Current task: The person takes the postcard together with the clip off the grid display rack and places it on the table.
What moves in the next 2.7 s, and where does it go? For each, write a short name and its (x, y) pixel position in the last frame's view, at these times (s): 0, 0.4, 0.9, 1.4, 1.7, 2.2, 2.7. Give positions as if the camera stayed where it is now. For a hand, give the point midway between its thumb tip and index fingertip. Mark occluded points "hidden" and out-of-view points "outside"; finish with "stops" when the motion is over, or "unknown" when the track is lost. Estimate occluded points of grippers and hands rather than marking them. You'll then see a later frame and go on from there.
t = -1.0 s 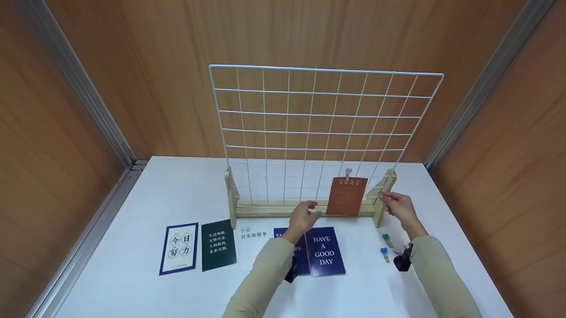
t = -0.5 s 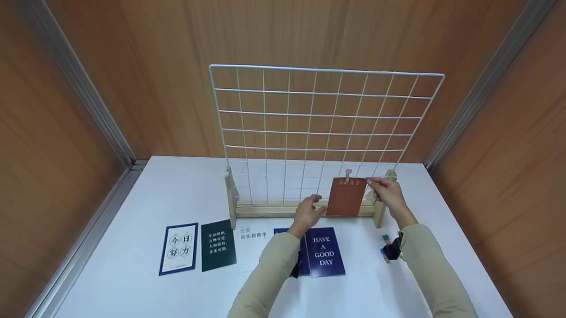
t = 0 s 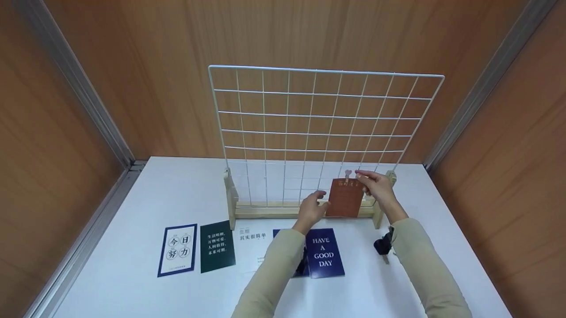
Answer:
right hand: (353, 174) (346, 171) stops

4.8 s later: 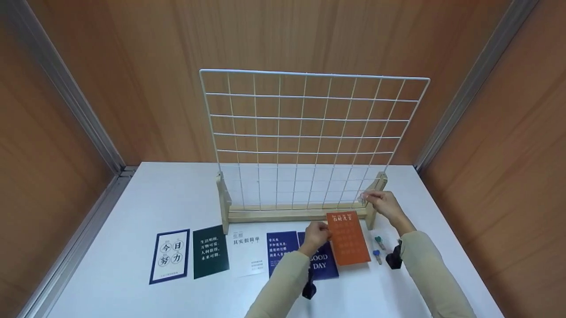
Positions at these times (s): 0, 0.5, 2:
orange-red postcard: (348, 238) (351, 250) (351, 255)
small pink clip: (363, 198) (378, 214) (369, 243)
left hand: (326, 233) (330, 244) (331, 251)
right hand: (360, 195) (373, 212) (366, 240)

